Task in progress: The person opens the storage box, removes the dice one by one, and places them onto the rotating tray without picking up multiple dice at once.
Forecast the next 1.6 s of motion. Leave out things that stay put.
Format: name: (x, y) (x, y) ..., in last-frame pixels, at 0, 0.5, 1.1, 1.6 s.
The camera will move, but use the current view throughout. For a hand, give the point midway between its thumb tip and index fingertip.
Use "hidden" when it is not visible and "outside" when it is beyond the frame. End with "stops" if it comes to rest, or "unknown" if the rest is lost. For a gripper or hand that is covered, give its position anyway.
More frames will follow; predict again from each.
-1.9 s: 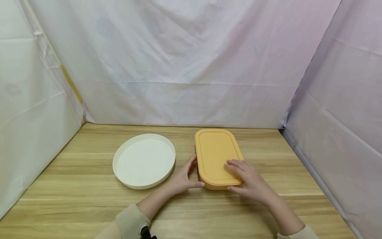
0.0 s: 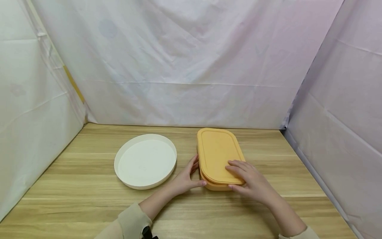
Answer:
orange plastic lid: (221, 155) (223, 152) (228, 149) (231, 147)
right hand: (228, 178) (230, 176) (234, 172) (239, 170)

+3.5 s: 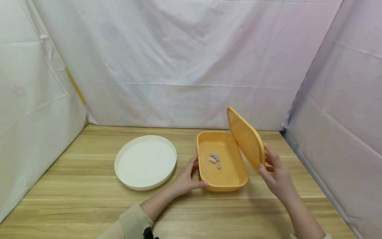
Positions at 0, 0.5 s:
right hand: (264, 157) (275, 151)

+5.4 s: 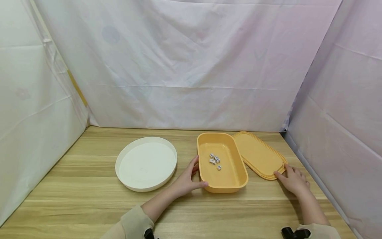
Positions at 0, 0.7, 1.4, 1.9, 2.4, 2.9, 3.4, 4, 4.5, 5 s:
left hand: (203, 170) (203, 170) (202, 169) (201, 167) (192, 160) (178, 156) (156, 153) (138, 155) (126, 154) (119, 155)
right hand: (283, 168) (284, 167) (284, 162) (280, 155) (272, 151) (263, 149) (253, 148) (241, 150) (230, 157) (225, 161)

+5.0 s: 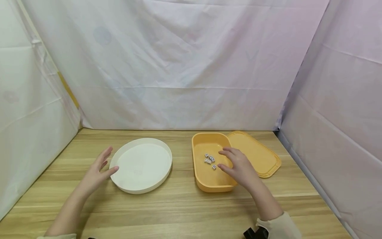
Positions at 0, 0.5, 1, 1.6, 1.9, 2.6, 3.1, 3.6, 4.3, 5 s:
small white die: (214, 167) (214, 167) (214, 167) (214, 167) (214, 167) (214, 167) (214, 167) (215, 165) (215, 162) (213, 160)
left hand: (113, 157) (110, 160) (110, 164) (111, 167) stops
right hand: (220, 160) (216, 164) (215, 167) (214, 170) (214, 170) (213, 170) (214, 170) (214, 168) (215, 166) (213, 163)

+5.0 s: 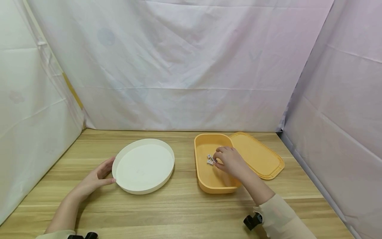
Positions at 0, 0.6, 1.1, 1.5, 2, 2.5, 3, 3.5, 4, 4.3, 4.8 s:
small white die: (215, 161) (211, 158) (205, 156) (199, 156) (192, 157) (184, 159) (177, 161) (169, 163) (162, 167) (160, 168) (157, 169)
right hand: (215, 164) (211, 161) (205, 159) (199, 159) (192, 161) (184, 163) (176, 163) (168, 166) (161, 169) (158, 170) (156, 171)

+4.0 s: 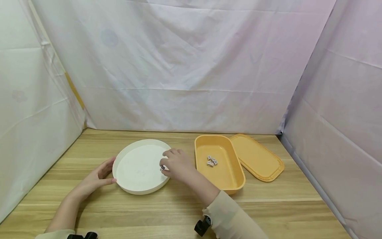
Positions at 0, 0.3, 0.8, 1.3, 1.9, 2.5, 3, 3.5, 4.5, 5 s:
small white die: (162, 167) (160, 168) (158, 170) hidden hidden (161, 175) stops
right hand: (161, 170) (159, 171) (156, 171) (155, 172) (157, 171) (162, 170) (170, 167) (177, 165) (198, 161) (204, 161)

